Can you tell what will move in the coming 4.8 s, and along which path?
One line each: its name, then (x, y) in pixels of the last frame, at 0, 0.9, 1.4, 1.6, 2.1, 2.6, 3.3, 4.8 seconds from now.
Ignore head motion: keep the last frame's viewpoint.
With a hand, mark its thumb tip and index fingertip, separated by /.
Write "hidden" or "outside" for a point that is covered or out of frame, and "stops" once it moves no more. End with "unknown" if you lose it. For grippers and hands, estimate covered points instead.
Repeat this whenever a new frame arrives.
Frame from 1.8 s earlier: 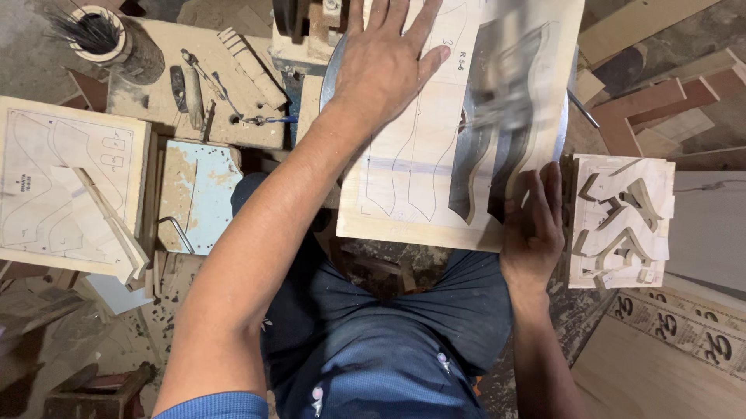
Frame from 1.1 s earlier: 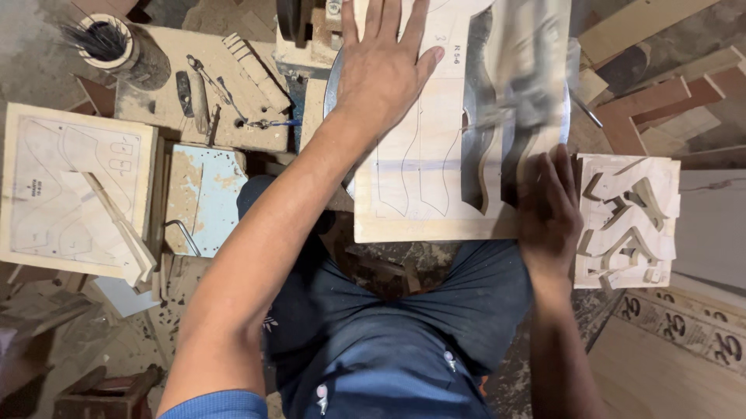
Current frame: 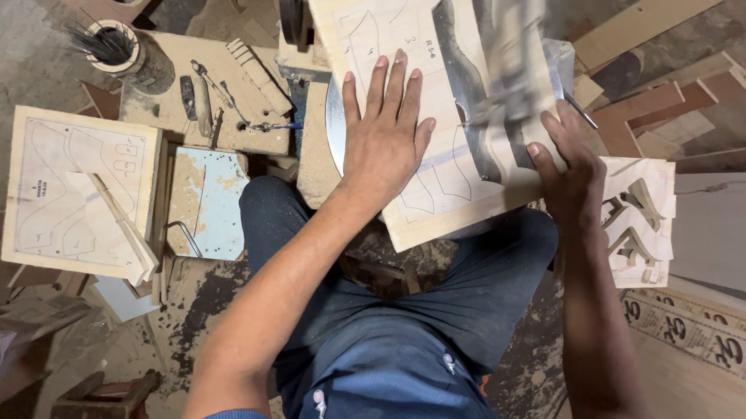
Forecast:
plywood board with paper template and wavy cut-outs: (441, 93) (443, 81) (452, 72) (458, 67) (465, 60) (472, 60) (490, 63) (505, 56)
left hand: (433, 121)/(413, 72) (428, 104)/(417, 61) (427, 90)/(423, 52) (430, 84)/(429, 47) (442, 179)/(421, 113) (435, 205)/(422, 115) (420, 198)/(429, 103) (423, 182)/(437, 86)
right hand: (535, 151)/(548, 116) (542, 143)/(553, 104) (539, 145)/(543, 121) (538, 146)/(555, 116) (541, 141)/(557, 110) (538, 150)/(555, 121) (528, 171)/(550, 142) (537, 164)/(554, 136)

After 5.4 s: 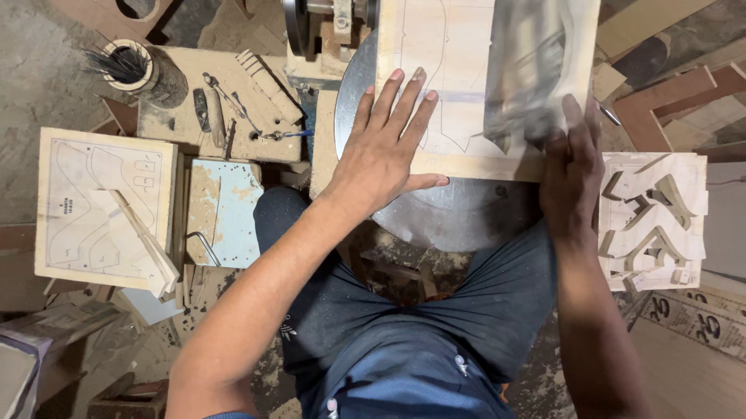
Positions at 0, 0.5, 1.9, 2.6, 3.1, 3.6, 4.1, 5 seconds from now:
plywood board with paper template and wavy cut-outs: (486, 44) (474, 31) (444, 31) (427, 72) (361, 160) (365, 164) (361, 157) (352, 141)
left hand: (446, 188)/(431, 94) (450, 183)/(427, 92) (451, 170)/(426, 91) (301, 1)/outside (309, 249)/(312, 238) (323, 261)/(335, 245) (312, 249)/(323, 238) (292, 221)/(306, 211)
right hand: (559, 134)/(567, 103) (568, 123)/(586, 90) (472, 150)/(500, 114) (480, 160)/(496, 111) (499, 137)/(508, 145) (501, 126)/(495, 104) (498, 119)/(492, 114) (503, 116)/(500, 104)

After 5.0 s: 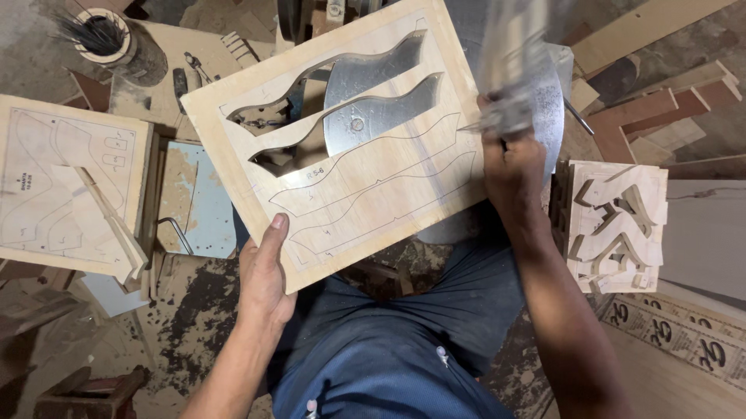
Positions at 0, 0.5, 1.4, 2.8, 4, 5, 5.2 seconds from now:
plywood board with paper template and wavy cut-outs: (344, 142) (348, 128) (363, 134) (412, 184) (415, 178) (416, 173) (418, 171)
left hand: (279, 220)/(293, 210) (273, 194)/(288, 185) (229, 111)/(196, 73) (333, 221)/(343, 211) (334, 218)/(344, 206) (457, 159)/(463, 107) (458, 158)/(463, 104)
right hand: (491, 127)/(488, 115) (501, 132)/(518, 95) (501, 122)/(514, 90) (543, 72)/(524, 56) (510, 68)/(518, 43) (488, 52)/(507, 34) (527, 40)/(512, 29)

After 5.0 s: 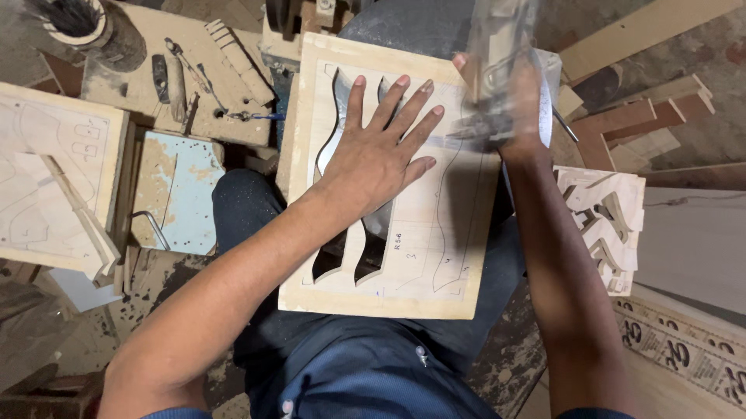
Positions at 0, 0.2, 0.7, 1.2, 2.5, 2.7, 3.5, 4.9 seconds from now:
plywood board with paper template and wavy cut-outs: (394, 177) (396, 175) (403, 178) (418, 174) (403, 195) (403, 195) (407, 180) (424, 179)
wavy cut-out plywood piece: hidden hidden hidden hidden (27, 132) (61, 133) (87, 203) (87, 203)
left hand: (434, 165)/(441, 111) (435, 164)/(441, 108) (434, 159)/(439, 105) (431, 161)/(429, 149) (98, 169)/(38, 155) (101, 171)/(43, 160) (477, 156)/(479, 134) (316, 161)/(284, 130)
right hand: (469, 56)/(490, 38) (508, 45)/(495, 33) (522, 135)/(526, 125) (376, 291)/(369, 304) (344, 291)/(317, 279) (376, 287)/(360, 263) (478, 259)/(499, 228) (538, 192)/(502, 173)

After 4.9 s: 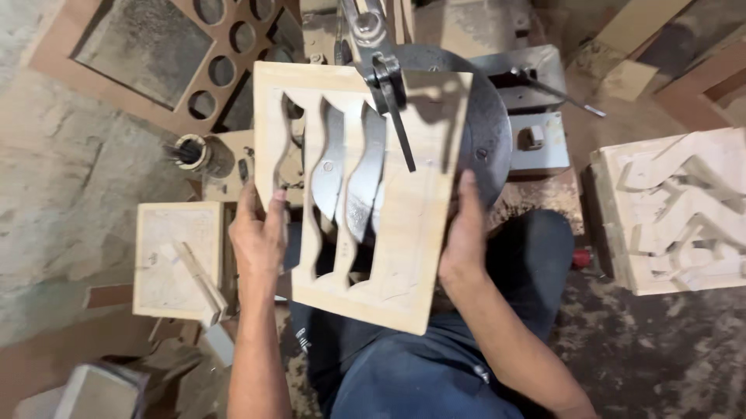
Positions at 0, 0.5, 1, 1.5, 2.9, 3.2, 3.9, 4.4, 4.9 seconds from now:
plywood board with paper template and wavy cut-outs: (359, 192) (335, 195) (329, 192) (327, 194) (349, 174) (344, 164) (333, 176) (351, 179) (360, 181)
left hand: (281, 198)/(262, 183) (263, 195)/(251, 177) (264, 195)/(246, 178) (264, 197)/(250, 180) (437, 136)/(426, 86) (431, 125)/(432, 93) (405, 144)/(398, 106) (286, 235)/(302, 223) (296, 232)/(305, 222)
right hand: (469, 179)/(439, 173) (415, 168)/(387, 166) (407, 179)/(383, 176) (395, 184)/(380, 173) (365, 56)/(374, 18) (371, 23)/outside unknown

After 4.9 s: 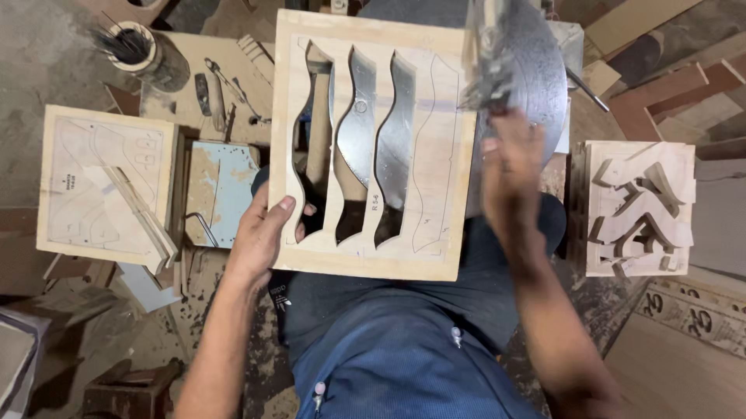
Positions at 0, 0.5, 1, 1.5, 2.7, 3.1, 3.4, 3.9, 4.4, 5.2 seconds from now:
plywood board with paper template and wavy cut-outs: (373, 147) (377, 146) (375, 142) (370, 137) (375, 140) (375, 140) (374, 136) (377, 133) (373, 131) (371, 129)
left hand: (291, 198)/(300, 185) (289, 193)/(298, 182) (289, 194)/(299, 185) (288, 193)/(297, 183) (287, 188)/(298, 175) (287, 185)/(297, 171) (287, 186)/(297, 171) (288, 183)/(298, 170) (285, 179)/(296, 166) (280, 172)/(292, 162)
right hand: (498, 138)/(497, 117) (469, 144)/(474, 114) (466, 143)/(472, 115) (467, 141)/(475, 108) (465, 137)/(473, 107) (468, 136)/(472, 111) (466, 134)/(472, 126) (467, 126)/(474, 112) stops

